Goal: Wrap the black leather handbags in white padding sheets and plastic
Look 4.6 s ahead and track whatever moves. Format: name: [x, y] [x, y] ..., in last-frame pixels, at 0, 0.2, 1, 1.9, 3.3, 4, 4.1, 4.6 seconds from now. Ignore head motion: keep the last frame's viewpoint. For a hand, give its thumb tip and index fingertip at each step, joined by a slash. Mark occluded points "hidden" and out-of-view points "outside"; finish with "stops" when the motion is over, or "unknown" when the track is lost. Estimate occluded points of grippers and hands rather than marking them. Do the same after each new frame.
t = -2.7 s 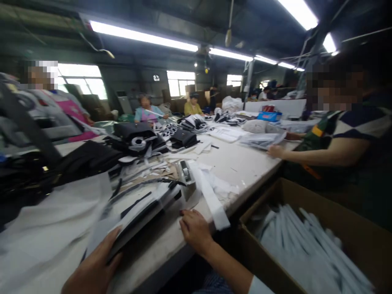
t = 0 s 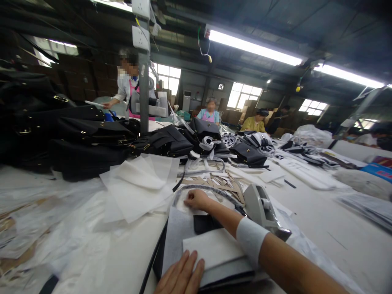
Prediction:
narrow white padding strip: [186, 204] [187, 204] [192, 202] [194, 246] [194, 248] outside outside outside
right hand: [185, 199]/[188, 200] [188, 198]/[192, 200] [202, 181]/[204, 186] [207, 265]/[199, 262] outside outside outside outside

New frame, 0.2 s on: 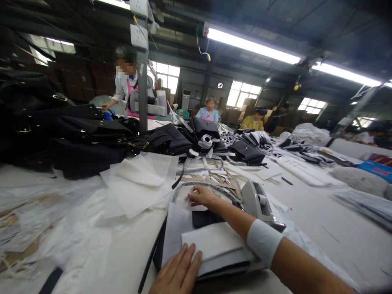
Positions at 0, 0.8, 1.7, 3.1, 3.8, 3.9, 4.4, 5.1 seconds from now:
narrow white padding strip: [186, 201] [191, 198] [193, 240] [192, 241] outside outside outside outside
right hand: [187, 195]/[191, 196] [200, 178]/[202, 183] [204, 256]/[197, 254] outside outside outside outside outside

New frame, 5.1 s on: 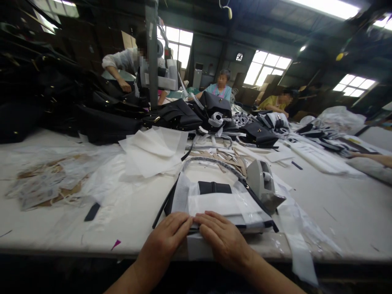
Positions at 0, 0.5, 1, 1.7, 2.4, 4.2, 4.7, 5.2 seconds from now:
narrow white padding strip: [197, 245] [196, 239] [196, 233] [191, 202] [193, 197] stops
piece of clear tape: hidden hidden hidden hidden hidden hidden [281, 208] [294, 218]
left hand: [184, 231]/[193, 221] [182, 229]/[191, 221] [180, 230]/[193, 220] [187, 217]/[184, 197] [184, 211]/[188, 192] unknown
right hand: [205, 233]/[196, 231] [204, 227]/[194, 226] [201, 221]/[192, 221] [198, 207]/[199, 215] [199, 200]/[198, 192] [292, 185]/[282, 186] [287, 207]/[277, 209] [302, 227]/[294, 226]

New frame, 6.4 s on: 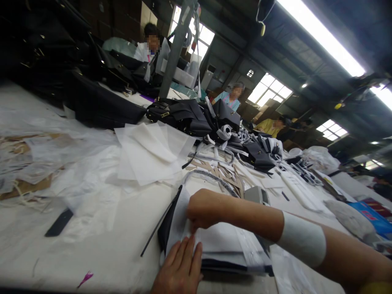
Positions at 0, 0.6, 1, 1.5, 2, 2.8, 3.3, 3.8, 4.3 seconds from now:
black handbag wrapped in white padding: [214, 240] [214, 240] [214, 240] [214, 240] [214, 240] [217, 230] [225, 235] [225, 226] [235, 231]
piece of clear tape: [190, 230] [190, 224] [191, 217] [191, 209] [192, 213] [193, 216] [188, 226] hidden hidden
left hand: [198, 270]/[200, 246] [194, 266]/[198, 246] [194, 265]/[199, 244] [189, 263]/[198, 244] [189, 265]/[200, 244] [157, 248]/[151, 221] [175, 282]/[176, 247] [183, 246]/[180, 237] [187, 253]/[180, 258]
right hand: [194, 230]/[196, 223] [189, 229]/[195, 207] [193, 215]/[199, 202] [189, 223]/[187, 194] [191, 233]/[190, 189] [219, 224]/[223, 202] [215, 226]/[217, 209] [214, 227]/[206, 211] [200, 224]/[186, 207]

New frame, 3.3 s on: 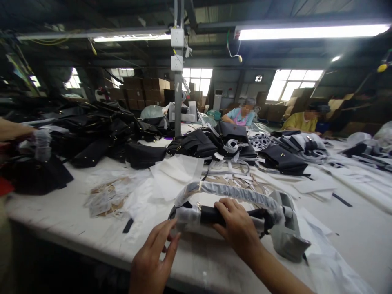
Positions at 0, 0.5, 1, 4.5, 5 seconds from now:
black handbag wrapped in white padding: [214, 222] [220, 219] [222, 219] hidden hidden
left hand: [175, 237]/[175, 221] [185, 228]/[185, 224] [186, 230]/[185, 236] unknown
right hand: [215, 222]/[213, 208] [215, 222]/[208, 211] [197, 216]/[186, 205] unknown

